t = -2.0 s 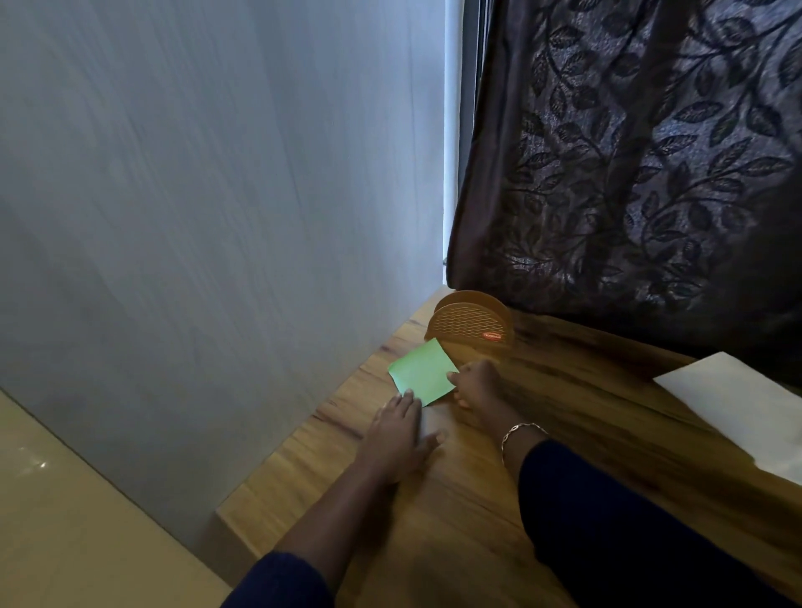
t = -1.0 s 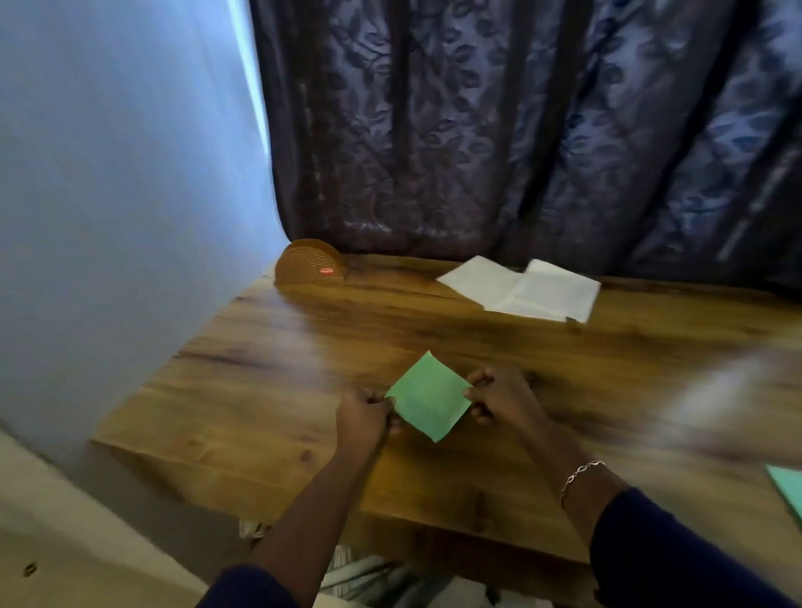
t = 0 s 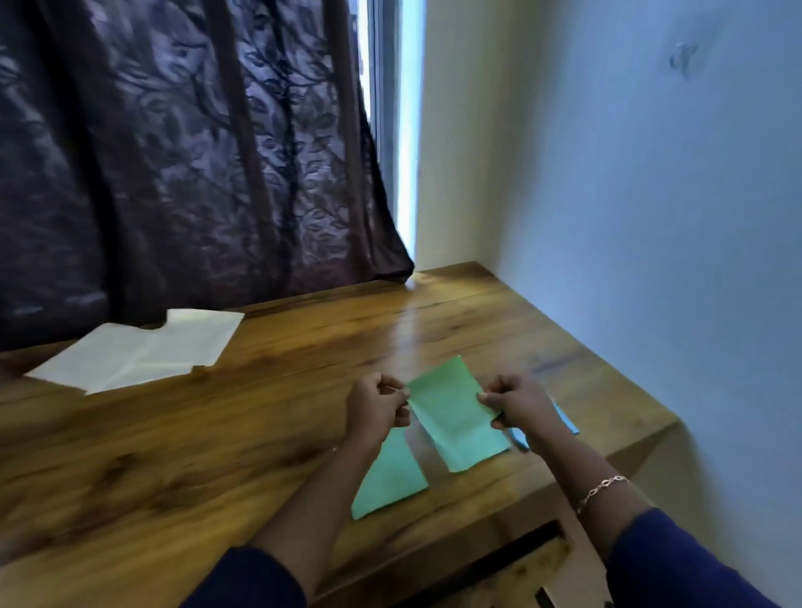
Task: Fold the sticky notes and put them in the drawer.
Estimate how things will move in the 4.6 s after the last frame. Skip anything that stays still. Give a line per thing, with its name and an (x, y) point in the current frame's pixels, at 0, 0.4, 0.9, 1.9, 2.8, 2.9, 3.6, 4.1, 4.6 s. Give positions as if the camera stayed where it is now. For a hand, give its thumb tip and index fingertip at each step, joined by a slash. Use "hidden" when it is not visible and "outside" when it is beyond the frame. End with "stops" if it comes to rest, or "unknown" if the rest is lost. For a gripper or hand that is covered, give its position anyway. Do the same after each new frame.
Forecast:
green sticky note: (450, 400) (579, 367) (574, 387) (581, 386) stops
wooden desk drawer: (482, 533) (482, 533) (482, 533) (457, 545) (483, 576) (488, 583) (506, 601) outside outside
left hand: (400, 393)/(398, 393) (519, 395)/(514, 382) (524, 400)/(519, 386) (440, 586)/(446, 580) outside outside outside outside outside
right hand: (479, 396)/(487, 398) (610, 372)/(610, 370) (607, 381)/(612, 386) (494, 570)/(485, 550) outside outside outside outside outside

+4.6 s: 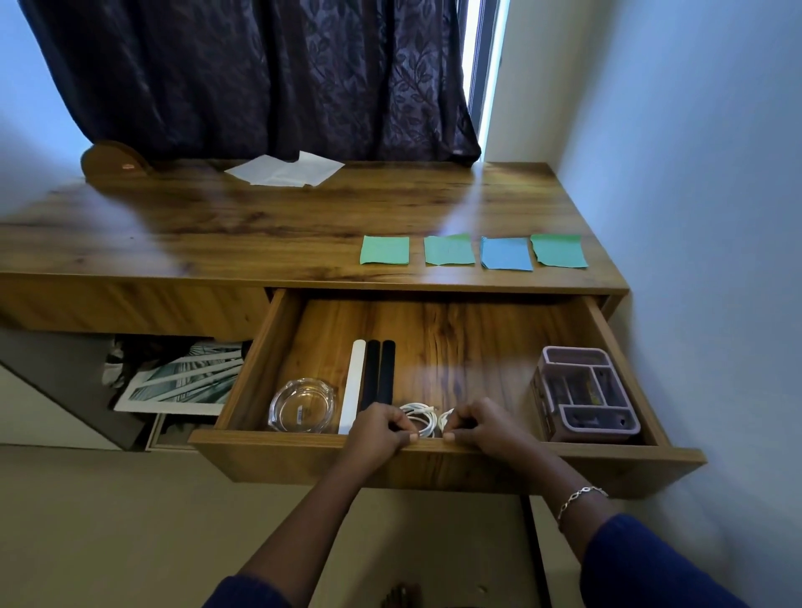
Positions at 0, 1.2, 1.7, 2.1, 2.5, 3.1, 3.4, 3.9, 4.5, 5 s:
green sticky note: (385, 249) (385, 249) (384, 248) (388, 253) (420, 298) (426, 371) (425, 374) (424, 378) stops
wooden desk drawer: (441, 389) (424, 385) stops
left hand: (417, 429)/(419, 428) (367, 260)/(372, 251) (367, 268)/(375, 253) (366, 270)/(376, 253) (367, 282)/(379, 273) (408, 355)/(406, 324) (411, 375)/(412, 338) (413, 374)/(416, 344) (488, 280)/(485, 247) (501, 286)/(490, 254)
right hand: (441, 433)/(442, 432) (410, 257)/(405, 255) (407, 247)/(402, 248) (405, 248)/(407, 244) (437, 295)/(439, 289) (447, 369)/(450, 360) (441, 370)/(446, 362) (453, 356)/(455, 351) (527, 260)/(529, 260) (529, 255)/(533, 260)

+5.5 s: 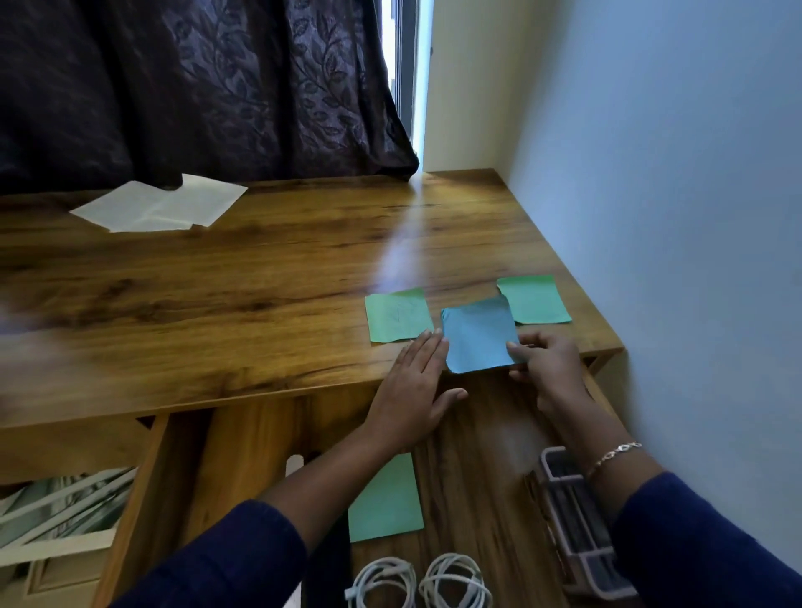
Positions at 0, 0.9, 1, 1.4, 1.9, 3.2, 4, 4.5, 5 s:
green sticky note: (534, 300) (534, 300) (534, 300) (534, 300) (534, 300) (528, 299) (528, 301) (510, 343) (451, 457)
blue sticky note: (480, 335) (451, 474) (451, 477) (454, 485) (452, 485) (456, 507) stops
left hand: (471, 382)/(446, 328) (426, 501)/(416, 437) (427, 504)/(416, 439) (428, 505)/(418, 439) (439, 499)/(421, 438) (530, 352)/(505, 309) (528, 360)/(504, 311) (460, 357)/(462, 353) (414, 456)/(413, 449)
right hand: (507, 342)/(510, 339) (478, 479)/(483, 480) (477, 482)/(483, 483) (481, 491)/(487, 478) (473, 482)/(486, 464) (552, 301)/(569, 299) (549, 304)/(557, 305) (534, 347)/(540, 345) (480, 449)/(483, 442)

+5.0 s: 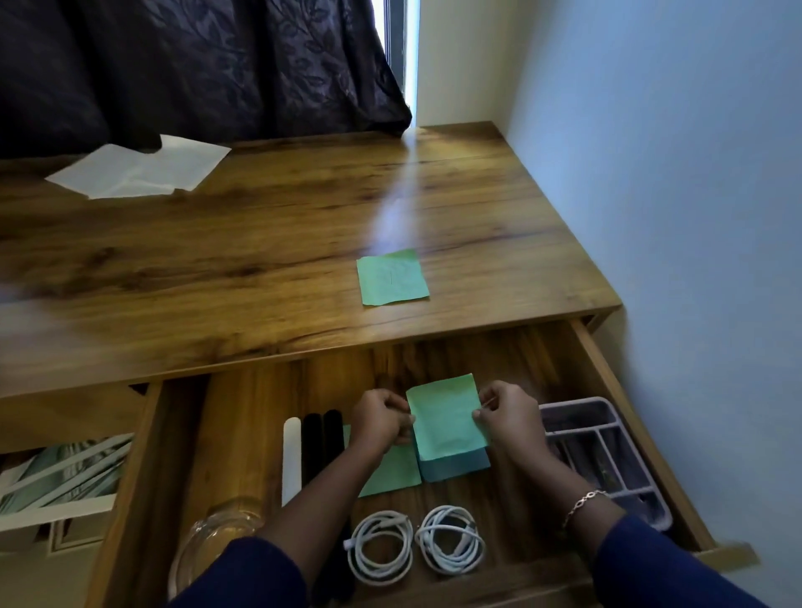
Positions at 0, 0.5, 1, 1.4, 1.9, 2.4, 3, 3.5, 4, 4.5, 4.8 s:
green sticky note: (446, 416) (448, 439) (448, 441) (447, 426) (447, 425) (451, 445) (443, 436) stops
green sticky note with scribbles: (392, 277) (392, 277) (392, 277) (392, 277) (392, 277) (392, 277) (392, 277) (392, 277) (392, 279) (402, 289) (394, 365)
left hand: (410, 416)/(408, 410) (419, 436)/(415, 431) (418, 434)/(412, 432) (417, 423)/(412, 423) (424, 427)/(415, 438) (432, 462)/(427, 473) (421, 456)/(412, 468) (387, 367)/(391, 374) (358, 291)/(354, 269) (357, 298)/(358, 286) (352, 352)/(349, 346)
right hand: (475, 408)/(478, 402) (487, 428)/(479, 420) (484, 429)/(483, 414) (478, 421)/(477, 415) (483, 422)/(483, 407) (487, 430)/(481, 406) (454, 459)/(444, 424) (479, 412)/(461, 391) (439, 285)/(435, 273) (420, 296)/(425, 290) (420, 373)/(414, 367)

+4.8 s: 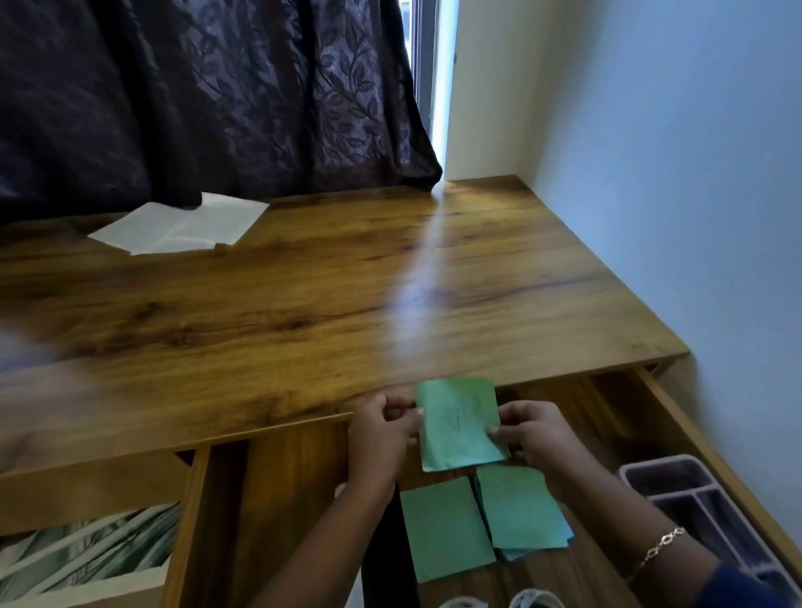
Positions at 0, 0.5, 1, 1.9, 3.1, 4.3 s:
green sticky note: (520, 506) (520, 506) (520, 506) (511, 508) (512, 521) (545, 528)
green sticky note with scribbles: (460, 422) (448, 498) (447, 517) (458, 515) (444, 520) (461, 535)
wooden desk drawer: (446, 527) (446, 527) (446, 527) (446, 527) (446, 527) (501, 569)
left hand: (417, 409)/(415, 403) (410, 494)/(402, 490) (415, 518)/(405, 503) (473, 553)/(461, 457) (506, 568)/(474, 483) outside/(453, 565)
right hand: (491, 431)/(483, 425) (477, 508)/(477, 492) (473, 510)/(475, 485) (523, 540)/(489, 454) (519, 553)/(493, 468) outside/(536, 593)

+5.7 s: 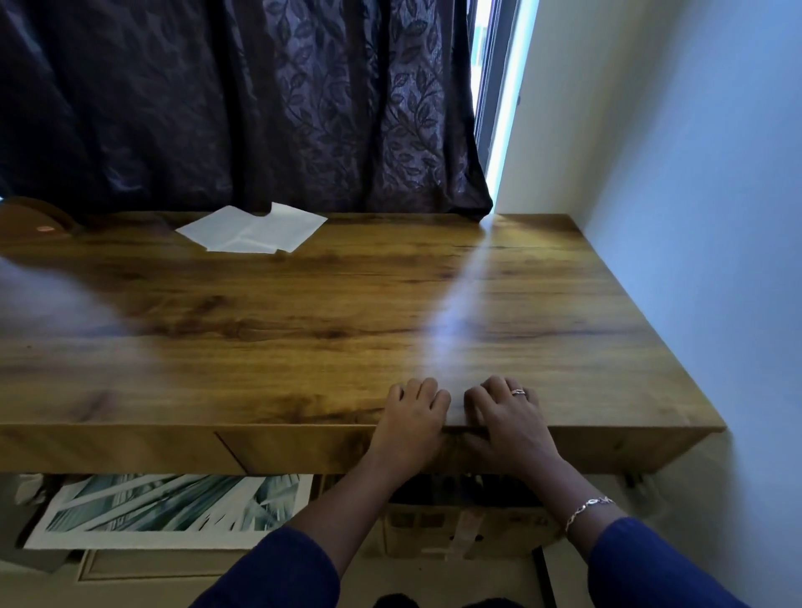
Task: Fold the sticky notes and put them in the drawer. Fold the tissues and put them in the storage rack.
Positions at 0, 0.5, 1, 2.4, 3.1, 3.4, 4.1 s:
wooden desk drawer: (464, 449) (392, 446) hidden hidden hidden hidden hidden
white tissue: (286, 228) (286, 228) (286, 228) (265, 229) (254, 282) (249, 283) (243, 279)
left hand: (444, 444)/(438, 413) (361, 364)/(353, 333) (247, 322)/(243, 311) (227, 230)/(237, 238) (218, 262)/(221, 261) (216, 259)/(221, 258) (195, 244)/(216, 246)
right hand: (464, 439)/(473, 406) (393, 368)/(408, 364) (307, 348)/(313, 336) (278, 248)/(276, 246) (265, 221)/(263, 227) (256, 218)/(270, 219) (257, 205)/(255, 205)

